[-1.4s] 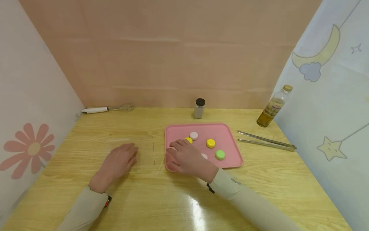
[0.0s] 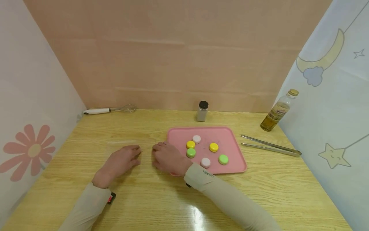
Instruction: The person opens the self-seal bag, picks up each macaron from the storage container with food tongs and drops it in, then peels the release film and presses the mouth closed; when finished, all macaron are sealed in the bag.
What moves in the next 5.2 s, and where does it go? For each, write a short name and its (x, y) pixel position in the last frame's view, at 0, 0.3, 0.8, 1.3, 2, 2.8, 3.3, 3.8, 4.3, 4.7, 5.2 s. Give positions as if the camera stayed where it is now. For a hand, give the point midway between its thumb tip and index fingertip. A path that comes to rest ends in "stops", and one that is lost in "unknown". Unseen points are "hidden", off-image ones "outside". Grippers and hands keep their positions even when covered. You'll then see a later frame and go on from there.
left hand: (141, 158) (141, 159) (139, 159) (135, 156) (130, 153) stops
right hand: (155, 161) (155, 162) (155, 161) (155, 163) (155, 163) (156, 158) (167, 156) (191, 162) (234, 166) (263, 168) (291, 168)

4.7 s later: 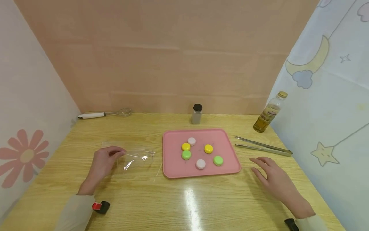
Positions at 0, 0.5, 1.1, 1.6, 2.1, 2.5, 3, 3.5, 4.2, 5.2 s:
metal food tongs: (264, 146) (264, 146) (264, 146) (264, 146) (264, 146) (264, 146) (263, 146) (262, 145) (262, 146) (256, 162)
right hand: (256, 167) (282, 167) (287, 161) (286, 155) (279, 151) (274, 149) (273, 150) (274, 149) (276, 150) (269, 165)

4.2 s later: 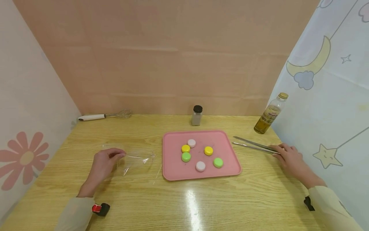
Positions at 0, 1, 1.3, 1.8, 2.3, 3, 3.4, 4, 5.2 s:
metal food tongs: (262, 148) (256, 164) (252, 165) (248, 165) (248, 165) (247, 162) (229, 158) (199, 154) (164, 156)
green macaron: (218, 163) (218, 163) (218, 163) (218, 163) (217, 162) (214, 158) (198, 156) (169, 155) (136, 161)
right hand: (276, 152) (270, 167) (266, 169) (261, 169) (262, 168) (261, 165) (244, 160) (212, 156) (176, 157)

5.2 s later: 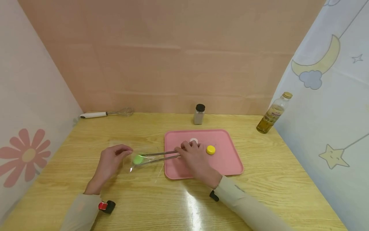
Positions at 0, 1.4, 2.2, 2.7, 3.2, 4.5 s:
metal food tongs: (166, 155) (154, 154) (153, 156) (162, 157) (174, 159) (223, 165)
green macaron: (138, 160) (126, 158) stops
right hand: (178, 156) (165, 155) (164, 158) (174, 160) (188, 160) (241, 170)

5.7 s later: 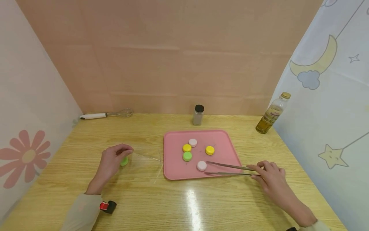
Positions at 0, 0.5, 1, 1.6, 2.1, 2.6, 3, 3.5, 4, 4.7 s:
metal food tongs: (236, 170) (231, 168) (231, 169) (230, 168) (214, 163) (197, 157) (185, 159) (170, 159) (161, 159) (157, 161)
pale pink macaron: (202, 166) (202, 166) (202, 166) (199, 165) (184, 162) (167, 157) (156, 161) (142, 164) (133, 166) (130, 168)
right hand: (254, 175) (247, 172) (246, 173) (244, 170) (228, 164) (210, 160) (198, 161) (182, 161) (174, 161) (170, 163)

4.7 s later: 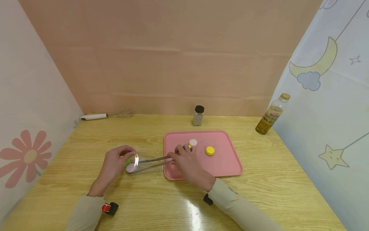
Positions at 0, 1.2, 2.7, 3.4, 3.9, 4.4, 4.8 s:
metal food tongs: (158, 162) (191, 163) (217, 164) (214, 163) (214, 163) (200, 163) (186, 162)
green macaron: (188, 156) (188, 156) (188, 156) (187, 156) (187, 157) (171, 160) (158, 163)
right hand: (170, 163) (207, 164) (234, 169) (229, 167) (229, 166) (216, 166) (202, 165)

